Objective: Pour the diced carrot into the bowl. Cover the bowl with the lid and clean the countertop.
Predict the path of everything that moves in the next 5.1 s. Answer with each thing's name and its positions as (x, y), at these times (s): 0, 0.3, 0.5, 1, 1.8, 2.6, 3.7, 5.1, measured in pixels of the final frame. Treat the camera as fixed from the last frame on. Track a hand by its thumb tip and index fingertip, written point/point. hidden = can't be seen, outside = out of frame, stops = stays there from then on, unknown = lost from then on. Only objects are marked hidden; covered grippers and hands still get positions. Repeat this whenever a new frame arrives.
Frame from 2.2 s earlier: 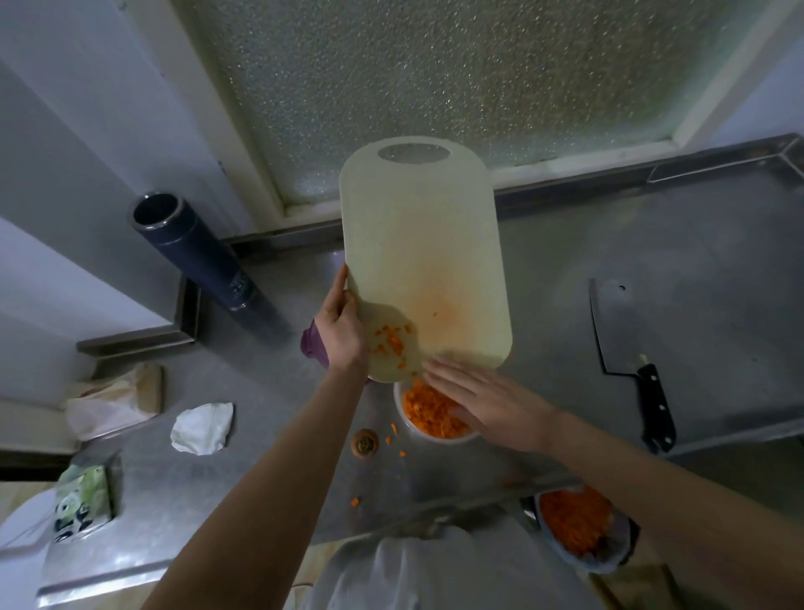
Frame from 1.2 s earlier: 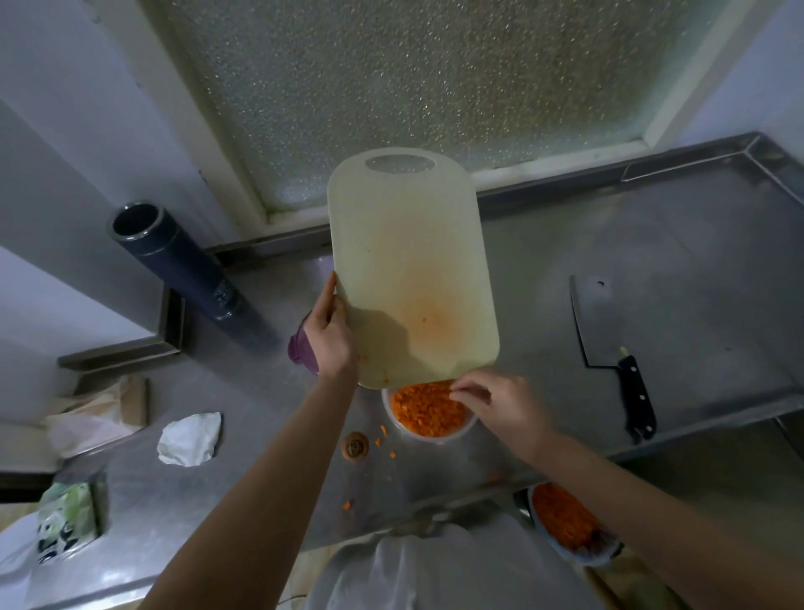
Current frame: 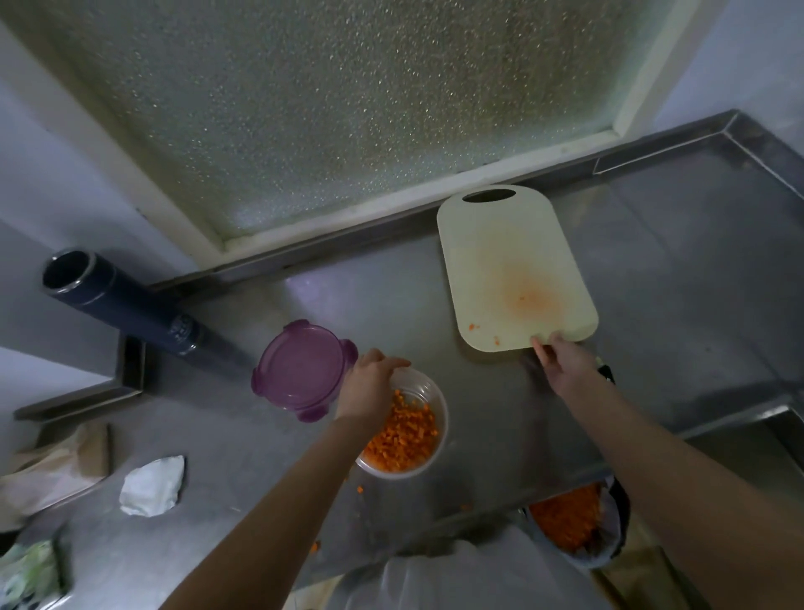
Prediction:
purple lid: (303, 370) (303, 370) (303, 370) (310, 363) (315, 382) (382, 363) (417, 406) (426, 410)
left hand: (382, 372)/(405, 357) (391, 369)/(414, 356) (393, 367)/(410, 355) (336, 408)/(322, 384) (330, 429)/(306, 406) (348, 427)/(346, 444) (363, 401)/(360, 398) (384, 401)/(368, 385)
right hand: (548, 330)/(550, 326) (539, 355)/(535, 358) (499, 391)/(492, 376) (445, 400)/(441, 401) (443, 411)/(441, 396) (377, 349)/(382, 384) (430, 393)/(437, 400) (463, 409)/(468, 405)

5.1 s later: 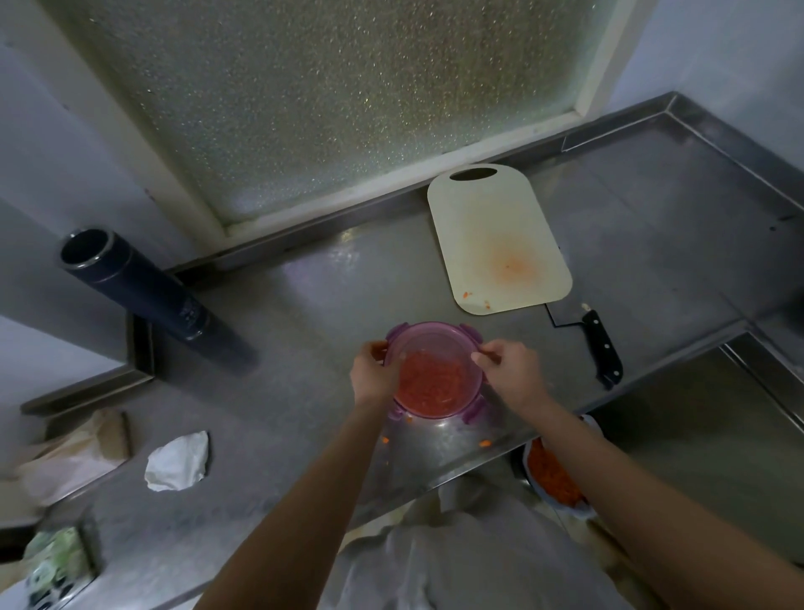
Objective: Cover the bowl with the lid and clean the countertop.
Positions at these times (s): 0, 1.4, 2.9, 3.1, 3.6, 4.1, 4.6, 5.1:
left hand: (401, 355)/(383, 344) (453, 373)/(449, 342) (434, 367)/(403, 318) (433, 367)/(406, 320) (416, 381)/(425, 331) (399, 402)/(421, 380) (394, 371)/(411, 352) (388, 355)/(383, 363)
right hand: (476, 351)/(479, 350) (469, 347)/(466, 328) (481, 429)/(462, 372) (466, 415)/(460, 373) (471, 442)/(457, 381) (472, 446)/(454, 383) (464, 406)/(442, 352) (478, 364)/(488, 347)

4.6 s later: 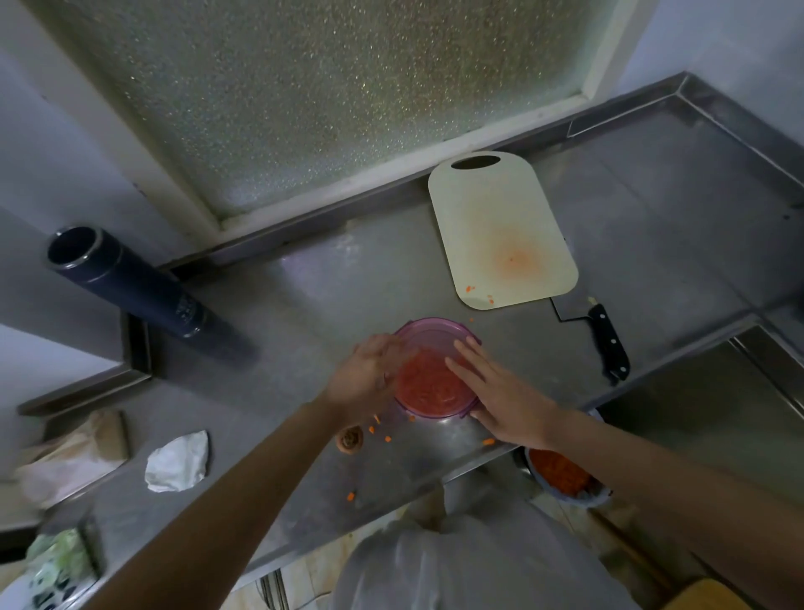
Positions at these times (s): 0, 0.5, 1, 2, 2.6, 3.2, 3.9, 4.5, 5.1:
clear plastic bowl: (435, 374) (438, 372) (324, 322) (317, 317) stops
purple lid: (435, 367) (438, 368) (321, 317) (313, 310) stops
black-handled cleaver: (584, 307) (584, 307) (584, 307) (584, 307) (584, 307) (582, 308) (599, 261) (507, 239) (507, 242)
diced carrot: (432, 382) (432, 379) (328, 327) (323, 322) stops
left hand: (395, 370)/(413, 350) (390, 353)/(384, 361) (285, 343)/(285, 352) (431, 313)/(444, 278) (469, 307)/(467, 273) (494, 323)/(504, 292) (481, 298)/(467, 270) (476, 312)/(482, 285) (444, 350)/(435, 345)
right hand: (467, 405)/(445, 351) (481, 361)/(491, 343) (476, 369)/(491, 335) (470, 287)/(472, 270) (528, 315)/(509, 311) (597, 358)/(615, 362) (612, 313)/(621, 332) (546, 276)/(546, 288) (479, 389)/(471, 382)

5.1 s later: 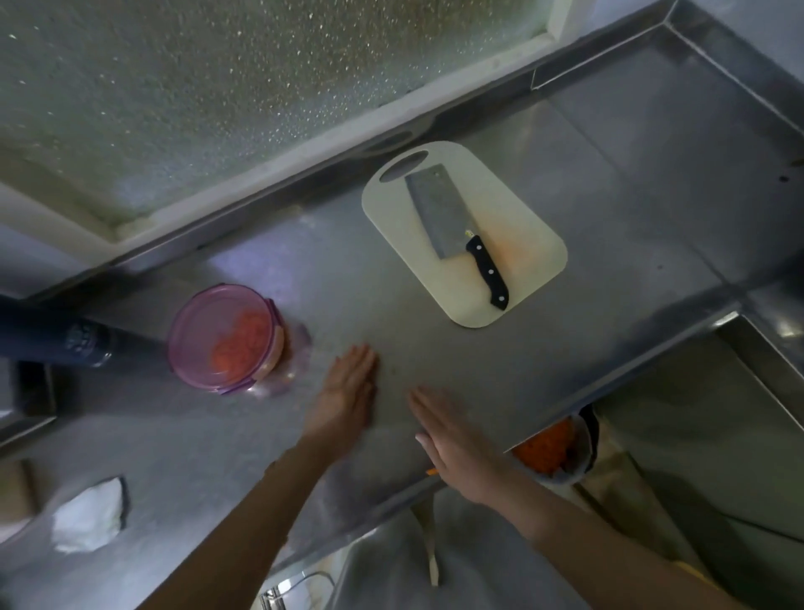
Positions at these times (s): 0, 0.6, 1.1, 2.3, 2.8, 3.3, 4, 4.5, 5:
carrot top and scraps: hidden (274, 479) hidden (370, 433) (384, 435) (387, 438) (408, 437) (412, 447) (393, 524)
left hand: (377, 374)/(374, 361) (340, 420)/(347, 389) (344, 437)/(334, 406) (357, 427)/(337, 402) (366, 422)/(345, 396) (337, 438)/(311, 407) (392, 428)/(378, 391) (418, 534)/(443, 524) (406, 511)/(424, 503)
right hand: (417, 418)/(416, 401) (398, 401)/(394, 381) (367, 426)/(356, 395) (388, 408)/(387, 371) (401, 379)/(397, 339) (485, 368)/(501, 331) (450, 436)/(461, 404) (430, 391)/(428, 352) (388, 508)/(367, 469)

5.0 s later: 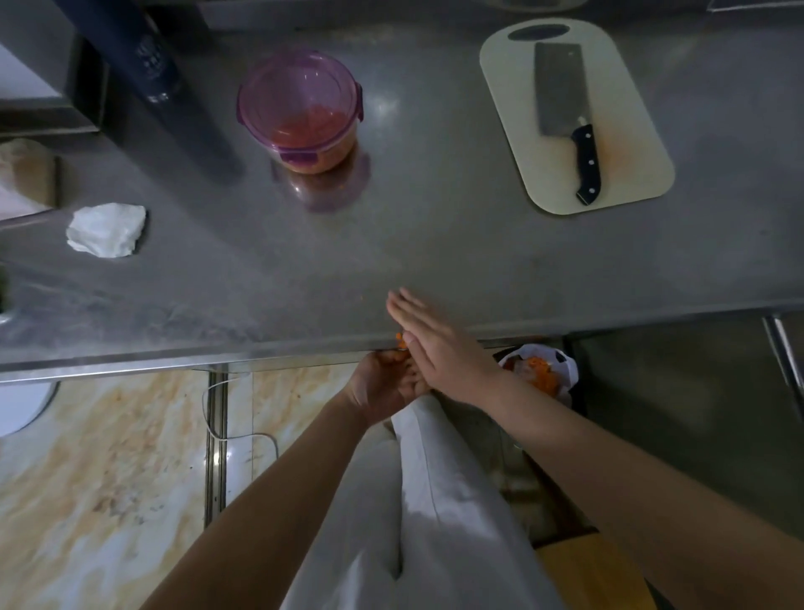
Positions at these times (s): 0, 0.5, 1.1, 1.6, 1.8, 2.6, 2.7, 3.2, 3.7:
carrot top and scraps: (400, 351) (395, 367) (378, 370) (375, 368) (373, 368) (375, 368) (374, 368) (374, 369) (395, 368)
left hand: (409, 356)/(432, 352) (394, 346)/(429, 353) (373, 350)/(411, 355) (375, 343)/(409, 353) (380, 346)/(405, 346) (377, 337)/(413, 352) (377, 337)/(412, 348) (377, 342)/(411, 350) (390, 348)/(425, 349)
right hand: (404, 328)/(391, 297) (376, 296)/(361, 264) (369, 292)/(348, 262) (339, 228)/(330, 196) (356, 319)/(334, 287) (367, 268)/(360, 231) (369, 300)/(355, 264) (416, 399)/(387, 369) (481, 376)/(462, 364)

